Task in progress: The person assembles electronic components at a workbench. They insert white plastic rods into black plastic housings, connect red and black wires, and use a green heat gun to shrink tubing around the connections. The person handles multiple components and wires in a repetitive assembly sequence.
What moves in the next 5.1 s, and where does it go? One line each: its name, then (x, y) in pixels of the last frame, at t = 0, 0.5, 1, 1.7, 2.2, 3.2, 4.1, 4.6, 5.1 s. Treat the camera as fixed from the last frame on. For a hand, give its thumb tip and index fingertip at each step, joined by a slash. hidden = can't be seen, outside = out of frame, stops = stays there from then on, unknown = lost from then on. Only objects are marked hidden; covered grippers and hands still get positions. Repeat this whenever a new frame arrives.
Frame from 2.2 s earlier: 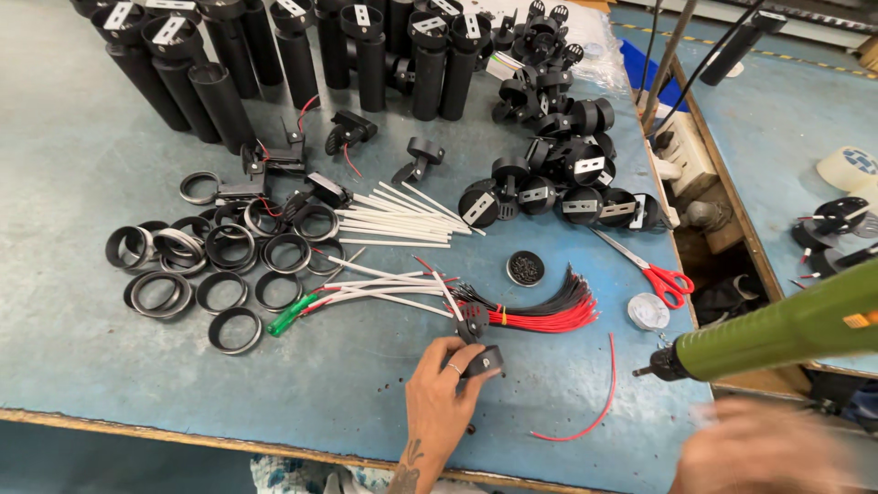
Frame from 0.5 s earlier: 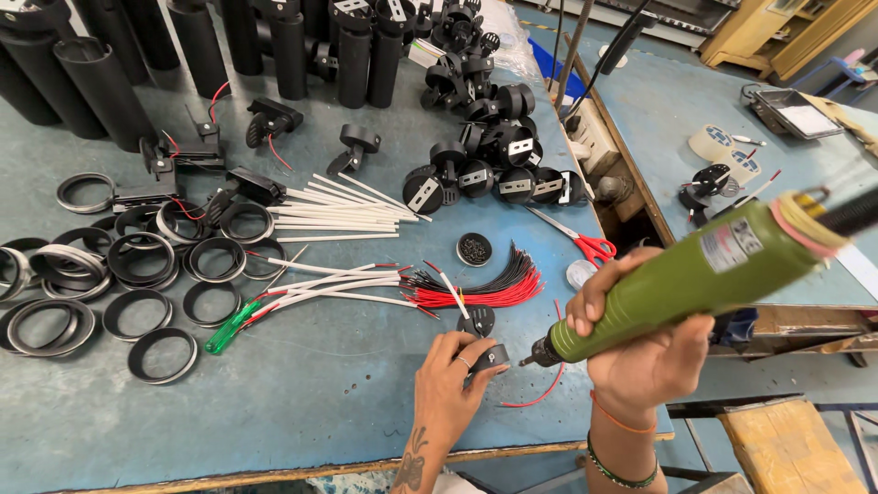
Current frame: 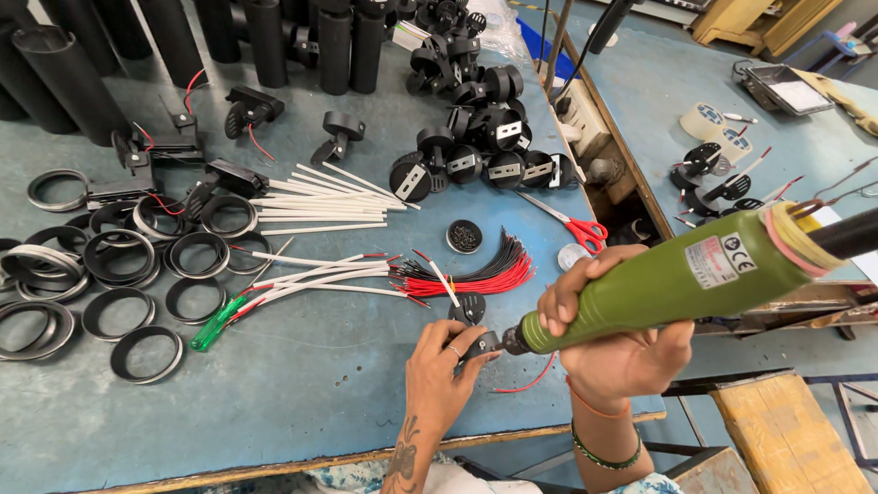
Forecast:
green electric screwdriver: (658, 285) (646, 283) (649, 299) (710, 276) (730, 273) (706, 270) (707, 272) (705, 278) (638, 259)
black housing with white-sleeved wire: (475, 333) (473, 330) (472, 325) (473, 330) (500, 339) (417, 336) (464, 344) (479, 338) (469, 337)
left hand: (492, 355)/(483, 328) (493, 353)/(484, 326) (495, 346)/(482, 321) (492, 355)/(479, 322) (476, 358)/(485, 337) (436, 340)/(406, 299) (486, 356)/(472, 332) (503, 350)/(488, 328) (503, 353)/(491, 330)
right hand: (700, 329)/(599, 283) (678, 324)/(585, 280) (690, 333)/(590, 285) (766, 318)/(639, 278) (761, 318)/(659, 273) (736, 317)/(632, 266) (741, 324)/(634, 272) (732, 334)/(618, 283) (685, 308)/(580, 265)

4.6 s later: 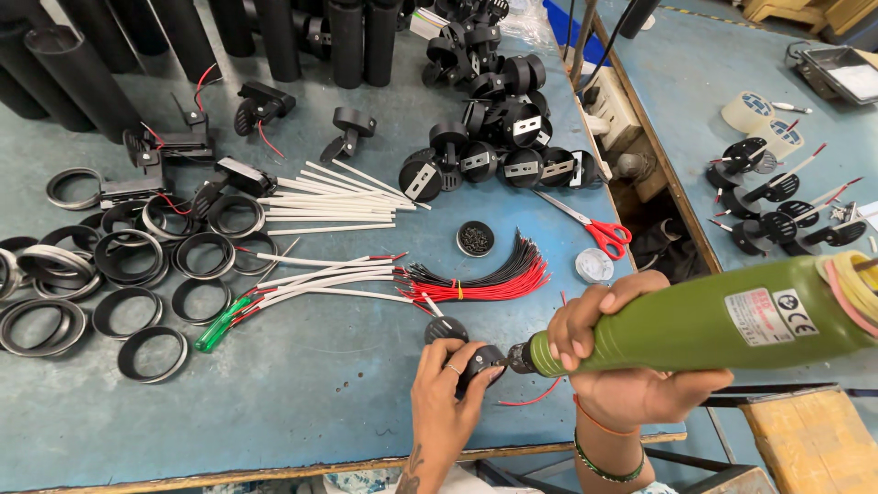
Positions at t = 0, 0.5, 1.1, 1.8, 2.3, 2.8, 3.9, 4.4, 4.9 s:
green electric screwdriver: (702, 324) (613, 303) (628, 311) (646, 320) (625, 312) (628, 314) (762, 208) stops
black housing with white-sleeved wire: (471, 355) (461, 353) (469, 355) (470, 352) (471, 351) (470, 353) (441, 380) (405, 363) (381, 378)
left hand: (495, 369)/(481, 345) (495, 372)/(483, 347) (498, 376)/(491, 352) (498, 374)/(492, 351) (498, 374)/(490, 347) (500, 377)/(489, 351) (449, 413)/(447, 385) (424, 401)/(423, 371) (362, 386)/(364, 363)
right hand: (734, 383)/(614, 312) (678, 355)/(572, 292) (697, 366)/(589, 302) (736, 374)/(614, 312) (718, 378)/(596, 317) (719, 374)/(589, 310) (441, 338)/(435, 327) (441, 342)/(433, 326) (453, 339)/(452, 331)

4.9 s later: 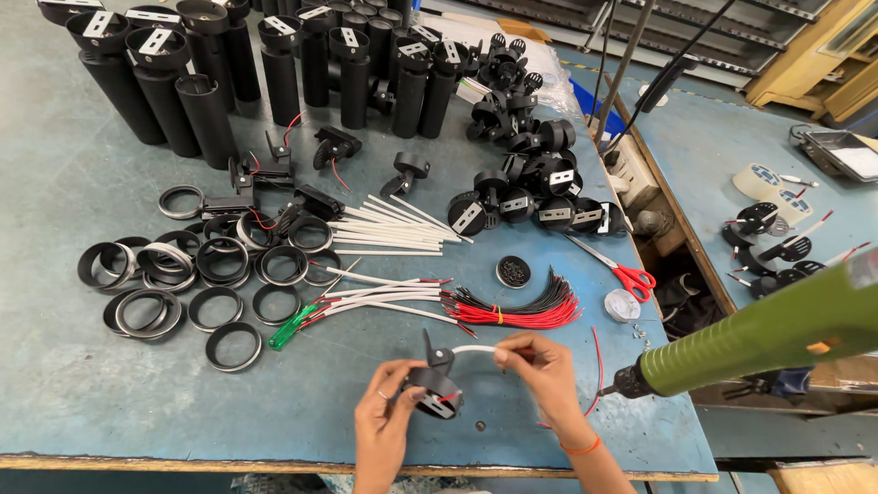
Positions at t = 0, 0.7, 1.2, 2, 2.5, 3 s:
black housing with white-sleeved wire: (435, 386) (435, 379) (429, 380) (432, 343) (414, 350) (399, 350)
left hand: (421, 389)/(423, 368) (425, 391)/(433, 359) (446, 409)/(420, 352) (425, 377)/(449, 331) (405, 363)/(413, 345) (407, 360)/(400, 338)
right hand: (499, 356)/(498, 348) (492, 376)/(487, 363) (490, 377)/(490, 372) (478, 386)/(475, 371) (492, 376)/(472, 383) (479, 392)/(473, 389)

